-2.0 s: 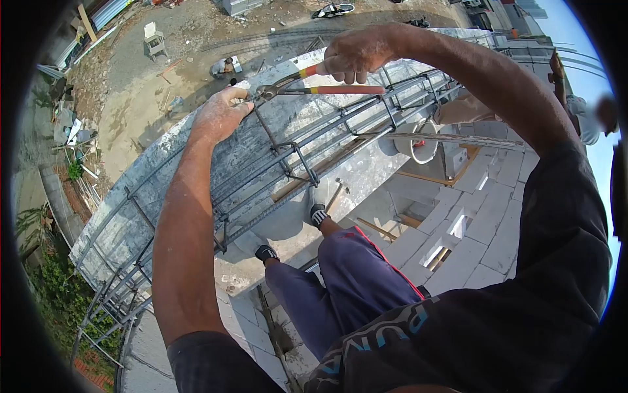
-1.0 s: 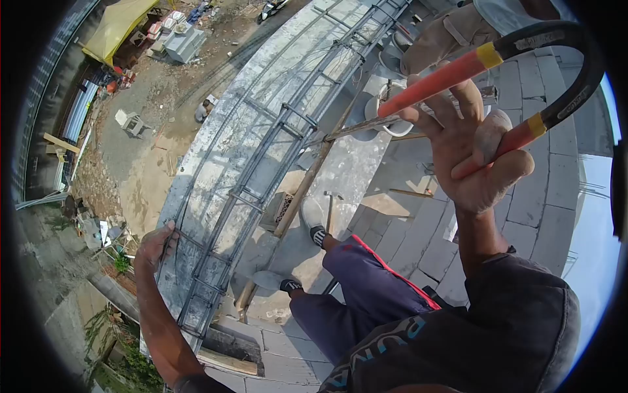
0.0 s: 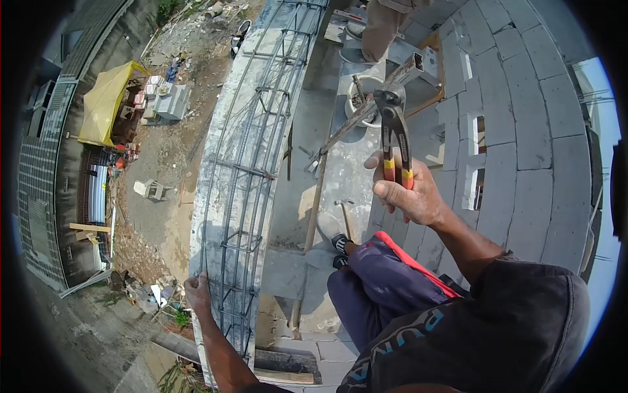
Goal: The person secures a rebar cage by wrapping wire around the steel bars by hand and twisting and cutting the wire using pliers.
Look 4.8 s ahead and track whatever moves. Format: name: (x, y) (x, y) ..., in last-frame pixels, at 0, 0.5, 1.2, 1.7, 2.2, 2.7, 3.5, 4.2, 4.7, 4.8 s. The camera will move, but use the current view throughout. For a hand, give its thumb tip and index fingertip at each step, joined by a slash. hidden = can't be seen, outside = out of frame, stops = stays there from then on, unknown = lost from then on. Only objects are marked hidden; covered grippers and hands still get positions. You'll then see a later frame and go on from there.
pliers with red and yellow handles: (396, 157) (410, 274) (463, 217) (476, 121) (479, 92) (337, 30) outside hidden (607, 138) (558, 160)
thin piece of tie wire: hidden hidden hidden hidden hidden hidden hidden hidden (583, 199) (501, 217)
left hand: (203, 274)/(194, 279) (202, 265)/(181, 259) (276, 112)/(247, 84) (246, 103)/(235, 105) (243, 272)/(235, 264) (271, 267)/(261, 263) (276, 256)/(267, 259) (274, 191)/(234, 180) (226, 212)/(277, 116) (197, 245)/(218, 179)
right hand: (374, 189)/(375, 170) (407, 282)/(410, 268) (465, 229)/(462, 215) (480, 129)/(482, 127) (481, 97)/(459, 105) (316, 24)/(322, 42) outside unknown

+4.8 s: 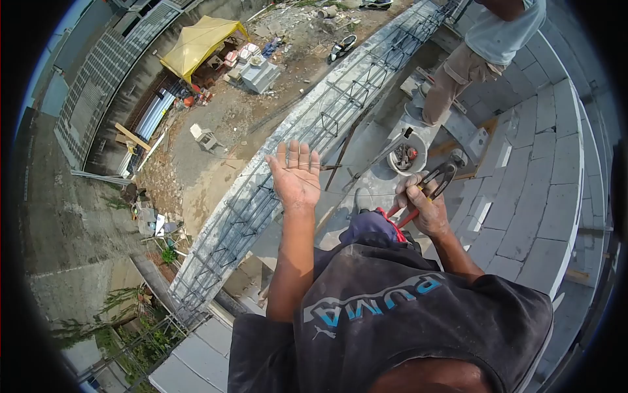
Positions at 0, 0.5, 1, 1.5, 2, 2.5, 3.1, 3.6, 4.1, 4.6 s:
pliers with red and yellow handles: (424, 191) (410, 172) (306, 141) (317, 153) (312, 163) (302, 144) (290, 155) (262, 206) (243, 242) (248, 183)
thin piece of tie wire: (368, 195) (340, 173) (295, 168) (293, 167) (288, 169) (275, 162) (264, 169) (196, 224) (182, 269) (193, 248)
left hand: (267, 157)/(283, 144) (282, 167)/(308, 168) (282, 172)/(308, 174) (279, 165)/(313, 176) (272, 163)/(299, 185) (261, 165)/(292, 188) (255, 168)/(283, 190) (186, 226)/(215, 229) (176, 267)/(198, 272) (193, 254)/(193, 240)
right hand: (413, 188)/(408, 188) (393, 176)/(395, 169) (291, 161)/(297, 152) (299, 170)/(302, 165) (298, 180)/(303, 171) (278, 155)/(290, 154) (273, 175)/(280, 169) (242, 224)/(259, 206) (232, 258)/(237, 249) (238, 201)/(245, 191)

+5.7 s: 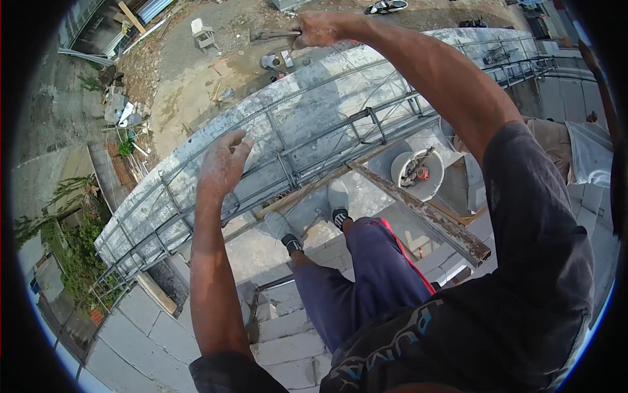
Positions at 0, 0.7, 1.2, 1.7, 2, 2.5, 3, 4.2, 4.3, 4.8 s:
pliers with red and yellow handles: (296, 34) (315, 56) (306, 66) (297, 70) (288, 81) (272, 88) (271, 91) (261, 98) (262, 99) (266, 94)
thin piece of tie wire: hidden (268, 99) (277, 92) (272, 96) (263, 104) (275, 104) (279, 108) (268, 112) (267, 113) (268, 107)
left hand: (250, 142)/(240, 134) (254, 110)/(246, 100) (256, 109)/(247, 104) (254, 103)/(253, 99) (241, 112)/(241, 106) (280, 110)/(280, 111) (288, 116)/(270, 138) (274, 125)/(266, 140) (267, 127)/(257, 138) (265, 111)/(257, 113)
right hand: (295, 46)/(306, 43) (305, 67)/(307, 66) (290, 75)/(299, 76) (295, 86)/(303, 80) (287, 94)/(295, 91) (279, 99)/(282, 97) (276, 95)/(283, 95) (277, 96)/(276, 95) (273, 96)/(273, 95) (277, 95)/(280, 95)

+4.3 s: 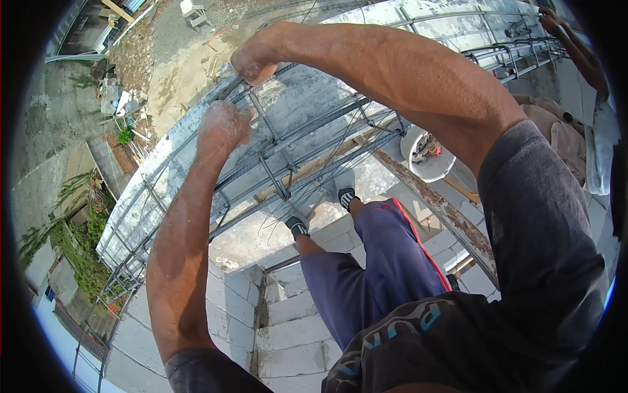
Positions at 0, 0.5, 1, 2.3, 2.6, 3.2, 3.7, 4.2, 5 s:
pliers with red and yellow handles: (241, 80) (246, 74) (244, 72) outside (441, 5) (293, 33) (236, 48) (242, 60) (273, 72)
thin piece of tie wire: (249, 96) (249, 90) (289, 77) (277, 90) (272, 105) (304, 67) (279, 66) (261, 86) (264, 94)
left hand: (251, 114)/(241, 128) (244, 97)/(237, 99) (238, 91)/(239, 95) (229, 88)/(244, 80) (230, 92)/(248, 82) (250, 100)/(245, 93) stops
right hand: (255, 75)/(256, 74) (258, 74)/(264, 73) (251, 85)/(260, 87) outside (451, 37)/(438, 17) (332, 38)/(300, 38) (265, 38)/(260, 51) (251, 41)/(244, 36) (297, 87)/(300, 61)

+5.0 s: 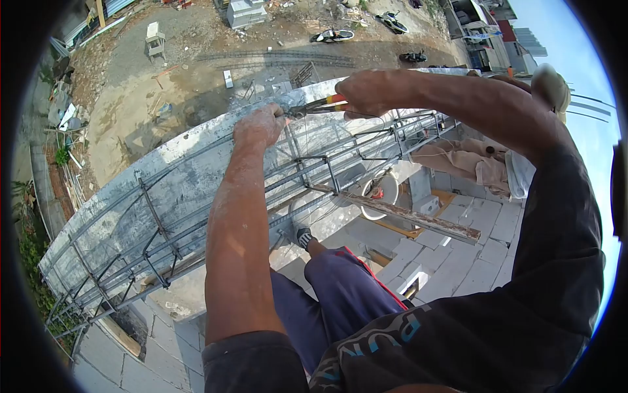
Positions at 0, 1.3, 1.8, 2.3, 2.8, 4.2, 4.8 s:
thin piece of tie wire: (319, 118) (318, 118) (317, 123) (326, 117) (341, 112) (317, 122) hidden
right hand: (353, 118)/(351, 102) (357, 110)/(339, 102) (351, 136)/(360, 128) (341, 106)/(353, 84) (338, 96)/(364, 94) (338, 131)/(359, 120) (342, 103)/(349, 119)

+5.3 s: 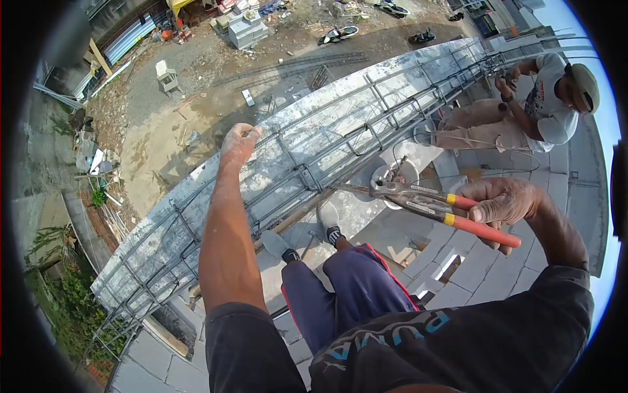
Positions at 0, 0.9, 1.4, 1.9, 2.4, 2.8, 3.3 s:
pliers with red and yellow handles: (449, 209) (385, 332) (416, 316) (397, 351) (372, 386) outside (345, 372)
left hand: (260, 130)/(251, 129) (373, 361)/(356, 331) (391, 325)/(375, 311) (322, 358)/(337, 350) (311, 390)/(319, 379) outside/(344, 387) (316, 359)/(313, 356)
right hand: (470, 210)/(454, 219) (404, 329)/(395, 314) (433, 322)/(416, 310) (436, 314)/(416, 313) outside outside/(353, 389) (365, 371)/(358, 366)

